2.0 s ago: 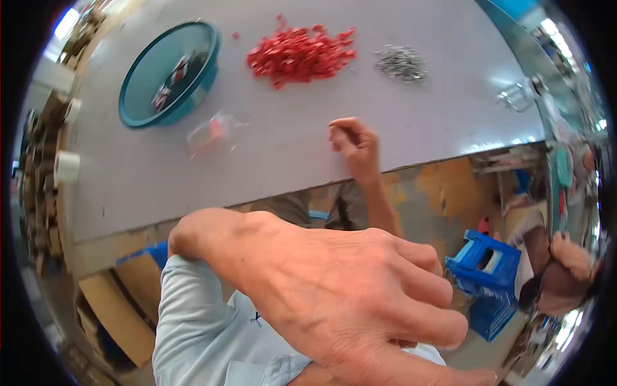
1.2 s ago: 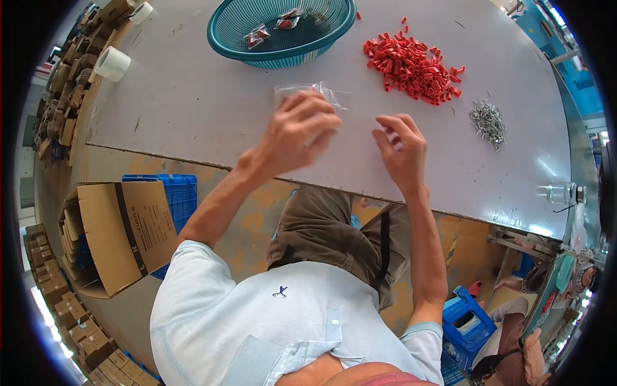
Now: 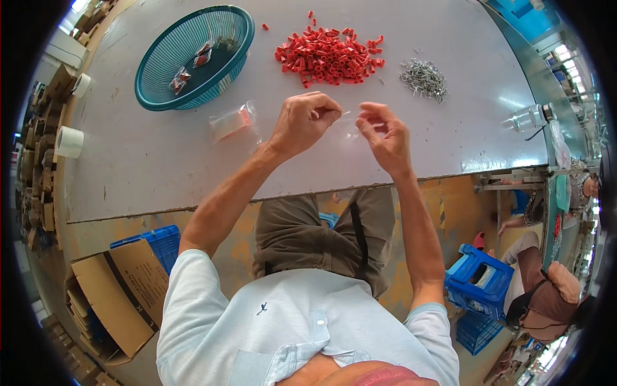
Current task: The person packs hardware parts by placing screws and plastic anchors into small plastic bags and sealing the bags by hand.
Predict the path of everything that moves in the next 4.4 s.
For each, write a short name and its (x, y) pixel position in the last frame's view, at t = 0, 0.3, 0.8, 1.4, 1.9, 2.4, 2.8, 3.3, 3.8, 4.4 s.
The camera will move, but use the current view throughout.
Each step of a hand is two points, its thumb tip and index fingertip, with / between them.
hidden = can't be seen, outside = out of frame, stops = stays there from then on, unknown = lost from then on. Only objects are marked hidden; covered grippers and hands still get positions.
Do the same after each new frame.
small clear zip bag: (351, 124) (344, 117) (315, 112) (321, 105) (318, 103) (331, 107) (332, 107) (346, 104) stops
left hand: (339, 114)/(340, 109) (335, 113)/(333, 111) (313, 110)/(314, 110) (318, 104)/(317, 104) (314, 102)/(313, 101) (326, 102)/(325, 100) (327, 102)/(328, 100) (336, 105)/(336, 102) stops
right hand: (360, 118)/(361, 112) (345, 120)/(346, 115) (326, 109)/(323, 109) (331, 106)/(326, 106) (329, 103)/(330, 104) (337, 109)/(340, 110) (338, 113)/(339, 112) (382, 78)/(388, 74) (415, 86)/(414, 82) (406, 81)/(411, 82)

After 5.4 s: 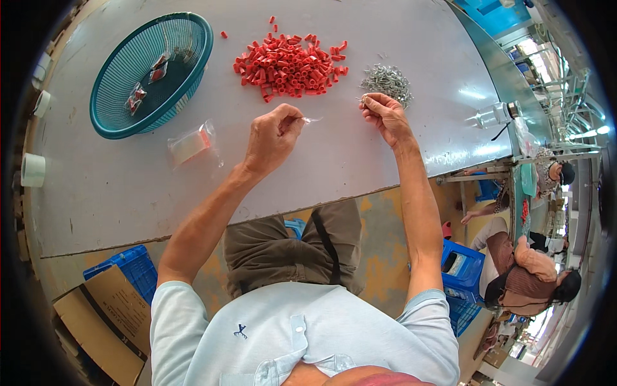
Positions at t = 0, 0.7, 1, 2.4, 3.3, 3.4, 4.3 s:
pinch of silver screws: (363, 102) (359, 105) (359, 108) (305, 121) (308, 127) stops
right hand: (367, 97)/(364, 96) (364, 102)/(361, 103) (363, 104)/(359, 104) (309, 121)/(309, 117) (309, 128)/(308, 118) (310, 126)/(308, 118) (312, 127)/(311, 124)

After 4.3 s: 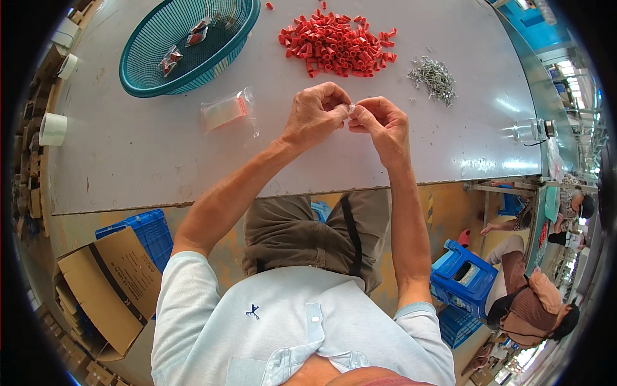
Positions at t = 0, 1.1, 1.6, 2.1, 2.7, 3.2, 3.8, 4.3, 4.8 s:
small clear zip bag: (350, 114) (346, 111) (335, 110) (325, 115) (331, 109) (335, 109) (335, 112) (356, 111) (369, 140)
left hand: (346, 107)/(347, 104) (343, 109)/(343, 106) (329, 113)/(330, 111) (331, 102)/(331, 101) (328, 94)/(327, 93) (333, 100)/(334, 96) (332, 103)/(335, 100) (350, 111)/(354, 109) (361, 137)/(365, 135)
right hand: (356, 108)/(355, 106) (350, 110)/(349, 108) (317, 71)/(325, 65) (326, 70)/(329, 65) (337, 106)/(341, 104) (344, 109)/(344, 105) (341, 112)/(345, 105) (373, 102)/(371, 100) (323, 80)/(325, 71)

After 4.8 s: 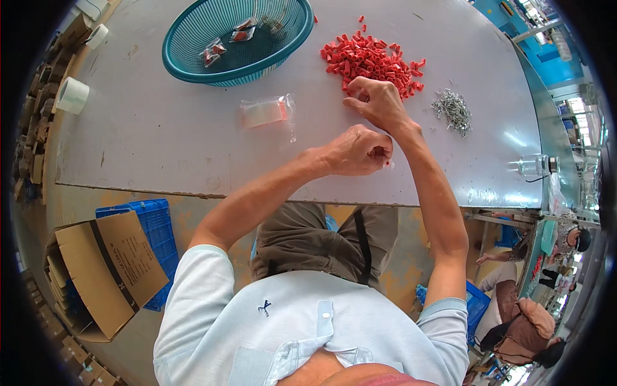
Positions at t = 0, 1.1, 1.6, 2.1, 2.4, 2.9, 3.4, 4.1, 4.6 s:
small clear zip bag: (388, 162) (351, 124) (350, 117) (346, 115) (352, 124) (356, 129) (356, 135) (389, 156) (387, 156)
left hand: (380, 159)/(384, 157) (363, 123)/(364, 122) (361, 120)/(362, 119) (363, 115)/(360, 119) (367, 120)/(361, 124) (371, 134)/(370, 128) (368, 133)/(368, 134) (388, 152)/(389, 146) (387, 149)/(388, 144)
right hand: (350, 101)/(352, 93) (379, 134)/(376, 131) (371, 132)/(374, 130) (367, 135)/(370, 133) (371, 139)/(372, 139) (380, 145)/(383, 144) (376, 146)/(379, 146) (400, 151)/(397, 149) (394, 151)/(392, 148)

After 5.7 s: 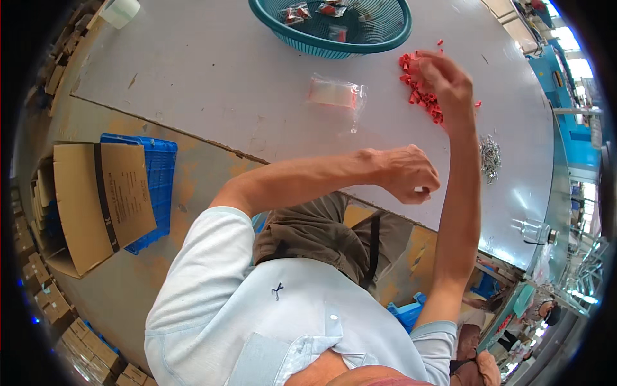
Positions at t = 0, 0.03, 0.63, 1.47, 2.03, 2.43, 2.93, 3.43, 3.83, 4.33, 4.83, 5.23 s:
small clear zip bag: hidden hidden hidden (367, 106) (376, 117) (387, 143) (408, 173) (413, 157) (423, 144) (428, 153) (408, 141) (412, 151)
clear pack of zip bags: (335, 94) (335, 94) (345, 93) (352, 105) (357, 103) (358, 115) (349, 103) stops
left hand: (426, 192)/(423, 187) (423, 195)/(420, 190) (339, 102)/(345, 86) (347, 117)/(360, 103) (346, 114)/(356, 104) (379, 131)/(387, 113) (401, 167)/(406, 167) (410, 155)/(407, 153) (418, 158)/(415, 152) (419, 158)/(420, 154) (408, 135)/(407, 135) (407, 144)/(406, 144)
right hand: (433, 59)/(426, 52) (426, 68)/(419, 63) (361, 99)/(362, 98) (365, 106)/(365, 111) (387, 114)/(384, 113) (402, 142)/(403, 135) (414, 175)/(422, 171) (420, 169)/(419, 168) (424, 154)/(419, 153) (429, 160)/(423, 159) (411, 153)/(413, 148) (447, 149)/(446, 150)

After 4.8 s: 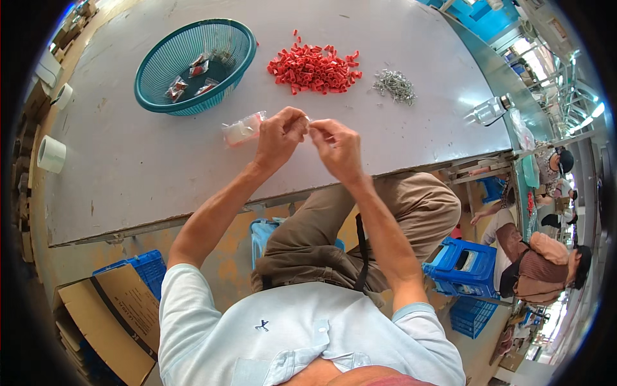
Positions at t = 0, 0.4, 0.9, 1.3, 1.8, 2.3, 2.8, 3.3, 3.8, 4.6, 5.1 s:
small clear zip bag: (308, 124) (318, 128) (330, 118) (334, 116) (335, 114) (334, 111) (330, 111) (335, 119) (333, 108) (334, 111) (327, 106)
pinch of silver screws: hidden hidden hidden (372, 102) (349, 105) (342, 112) (331, 111) (331, 110) (331, 109) (333, 111) (327, 106)
left hand: (304, 120)/(305, 120) (310, 127)/(310, 127) (326, 118)/(326, 116) (326, 115)/(327, 115) (328, 113)/(329, 113) (326, 109)/(324, 107) (324, 110)/(323, 106) (330, 119)/(332, 116) (327, 112)/(327, 112) (329, 114)/(328, 111) (323, 110)/(323, 109)
right hand: (315, 130)/(315, 126) (351, 107)/(351, 108) (390, 115)/(388, 107) (375, 104)/(375, 102) (353, 103)/(353, 103) (346, 114)/(347, 114) (333, 115)/(338, 105) (337, 113)/(337, 113) (374, 92)/(373, 84) (336, 109)/(337, 104) (348, 100)/(347, 94)

